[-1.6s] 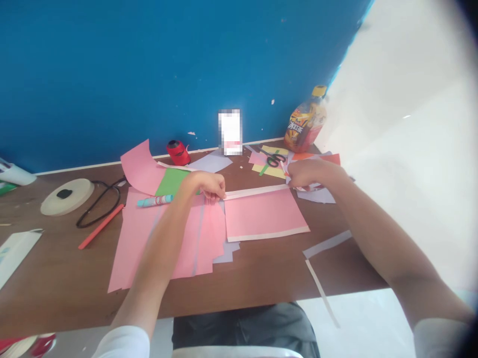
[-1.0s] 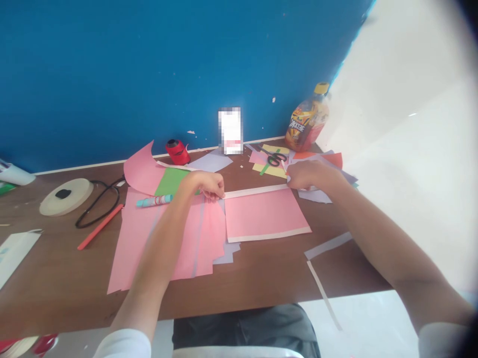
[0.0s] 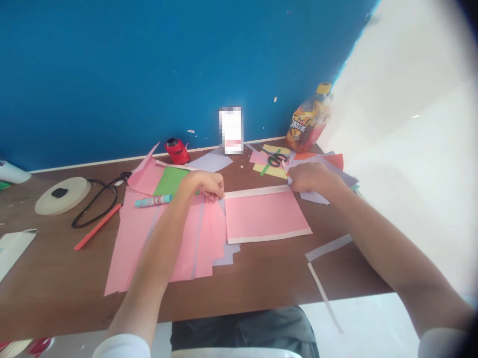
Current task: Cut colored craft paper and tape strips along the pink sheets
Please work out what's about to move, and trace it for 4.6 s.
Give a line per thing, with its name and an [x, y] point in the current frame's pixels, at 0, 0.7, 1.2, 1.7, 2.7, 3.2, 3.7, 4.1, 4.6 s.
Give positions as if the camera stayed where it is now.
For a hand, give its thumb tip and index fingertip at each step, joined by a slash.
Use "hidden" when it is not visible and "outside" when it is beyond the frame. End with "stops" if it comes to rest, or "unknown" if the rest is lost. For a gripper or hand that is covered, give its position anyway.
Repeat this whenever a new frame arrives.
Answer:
pink paper sheet with white taped edges: [266, 215] [266, 215] [266, 215] [266, 215] [272, 187] [276, 185] [261, 182] [265, 180] [264, 180]
small white tape roll: [306, 185] hidden hidden [320, 180] hidden hidden hidden hidden hidden
left hand: [223, 201]/[218, 200] [222, 200]/[218, 200] [222, 201]/[218, 200] [220, 201]/[216, 199] [229, 183]/[226, 180] [225, 192]/[233, 183] [230, 176]/[226, 171] [233, 163]/[231, 159] [240, 167]/[240, 165]
right hand: [304, 188]/[299, 189] [303, 189]/[298, 188] [300, 187]/[294, 185] [295, 189]/[288, 187] [300, 155]/[303, 156] [308, 155]/[309, 154] [299, 157]/[301, 157] [298, 155]/[299, 157] [298, 152]/[293, 150]

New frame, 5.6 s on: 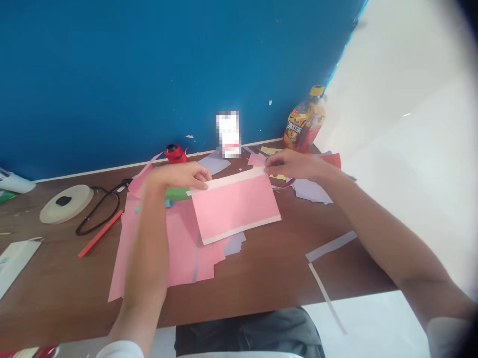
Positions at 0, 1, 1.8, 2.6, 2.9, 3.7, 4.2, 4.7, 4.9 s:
pink paper sheet with white taped edges: [235, 206] [238, 216] [237, 213] [245, 214] [244, 214] [252, 203] [254, 185] stops
small white tape roll: [280, 181] [266, 178] hidden [267, 178] [265, 176] [273, 158] [274, 161] stops
left hand: [207, 188]/[209, 183] [259, 179]/[254, 184] [254, 177]/[256, 179] [259, 178]/[249, 184] [255, 177]/[251, 182] [240, 168]/[242, 165] [221, 172]/[220, 167] [220, 172]/[219, 165] [225, 168]/[228, 167]
right hand: [265, 169]/[268, 176] [259, 178]/[261, 182] [262, 176]/[257, 179] [260, 173]/[257, 177] [258, 173]/[257, 178] [269, 152]/[270, 134] [263, 160]/[268, 145] [267, 165]/[269, 148] [264, 167]/[265, 149]

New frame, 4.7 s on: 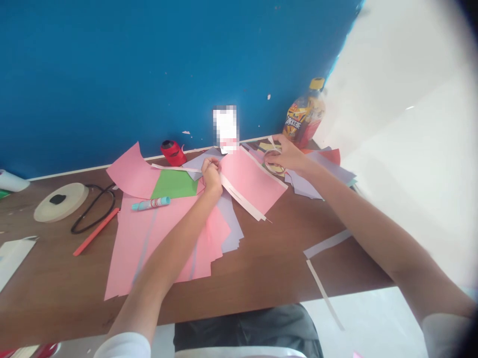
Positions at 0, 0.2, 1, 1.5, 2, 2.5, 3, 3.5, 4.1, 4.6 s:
pink paper sheet with white taped edges: [252, 181] [253, 183] [261, 212] [264, 212] [265, 211] [266, 211] [265, 213] [268, 208] stops
small white tape roll: [273, 160] [271, 160] [265, 155] [265, 156] [265, 155] [265, 155] [265, 156] [265, 156] [256, 167] [255, 169]
left hand: [217, 169]/[216, 162] [222, 165]/[226, 164] [235, 207]/[224, 203] [257, 236]/[250, 224] [274, 236]/[255, 227] [281, 240]/[257, 231] [265, 245]/[253, 230] [269, 224]/[254, 216] [246, 158]/[242, 164] [242, 167]/[239, 172]
right hand: [265, 162]/[268, 143] [262, 163]/[263, 145] [262, 160]/[257, 153] [261, 161]/[256, 154] [262, 160]/[256, 154] [262, 160]/[257, 154] [262, 160]/[257, 154] [262, 160]/[256, 154] [251, 171]/[243, 167] [249, 174]/[241, 162]

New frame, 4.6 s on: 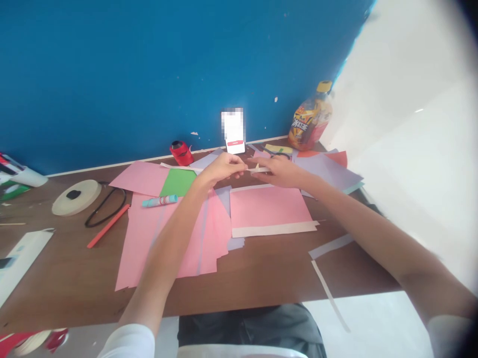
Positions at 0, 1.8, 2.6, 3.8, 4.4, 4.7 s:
small white tape roll: [261, 169] [304, 174] [303, 177] stops
left hand: [249, 168]/[245, 172] [228, 195]/[225, 194] stops
right hand: [255, 174]/[248, 163] [299, 181]/[314, 177] [297, 185]/[307, 177] [306, 186]/[306, 185] stops

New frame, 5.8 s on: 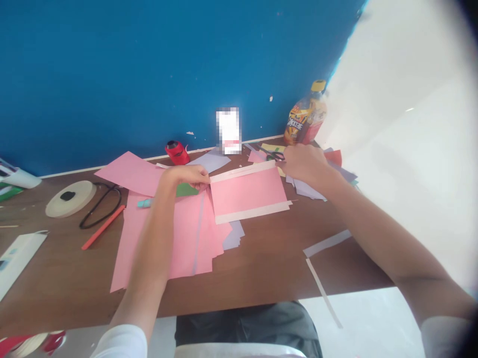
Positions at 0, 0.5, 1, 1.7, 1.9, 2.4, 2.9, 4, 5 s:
pink paper sheet with white taped edges: [248, 192] [242, 192] [249, 189] [240, 194] [230, 205] [229, 209] [230, 215] [224, 217] [238, 195]
small white tape roll: hidden hidden [284, 167] [282, 172] [273, 180] [262, 178] hidden [262, 174] [286, 161]
left hand: [209, 186]/[205, 186] [207, 180]/[205, 177] [236, 174]/[237, 174] [238, 175]/[235, 178] [228, 187]/[225, 187] [256, 180]/[247, 185] [252, 185]/[250, 186] [245, 184]/[245, 184] [230, 160]/[229, 161]
right hand: [279, 163]/[284, 162] [274, 166]/[270, 169] [278, 157]/[275, 160] [273, 164]/[271, 169] [264, 176]/[264, 180] [257, 179]/[257, 184] [257, 180]/[255, 183] [256, 173]/[251, 171] [274, 164]/[271, 159]

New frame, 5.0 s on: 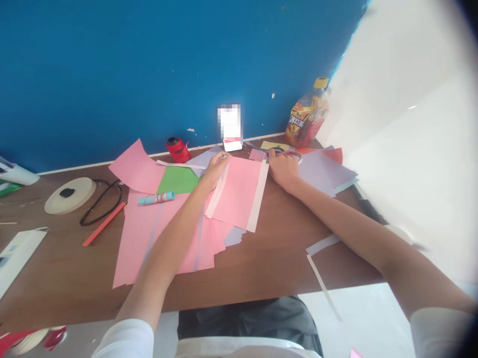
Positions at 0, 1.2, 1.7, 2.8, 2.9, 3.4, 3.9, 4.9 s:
pink paper sheet with white taped edges: [239, 192] [238, 200] [235, 210] [225, 202] [224, 201] [224, 201] [221, 201] [221, 203]
small white tape roll: [288, 158] [289, 170] stops
black-handled scissors: [269, 150] [269, 150] [270, 155] [268, 154] [268, 152] [271, 158] [275, 183] [276, 184]
left hand: [232, 157]/[230, 158] [238, 163]/[239, 162] [238, 172]/[242, 171] [236, 173]/[242, 183] [235, 173]/[242, 182] [241, 174]/[247, 176] [248, 179]/[244, 180] [251, 178]/[250, 182]
right hand: [275, 162]/[272, 157] [274, 153]/[279, 159] [275, 156]/[269, 154] [269, 159]/[262, 150] [268, 159]/[262, 151] [265, 164]/[264, 157] [274, 192]/[275, 190] [273, 191]/[268, 184]

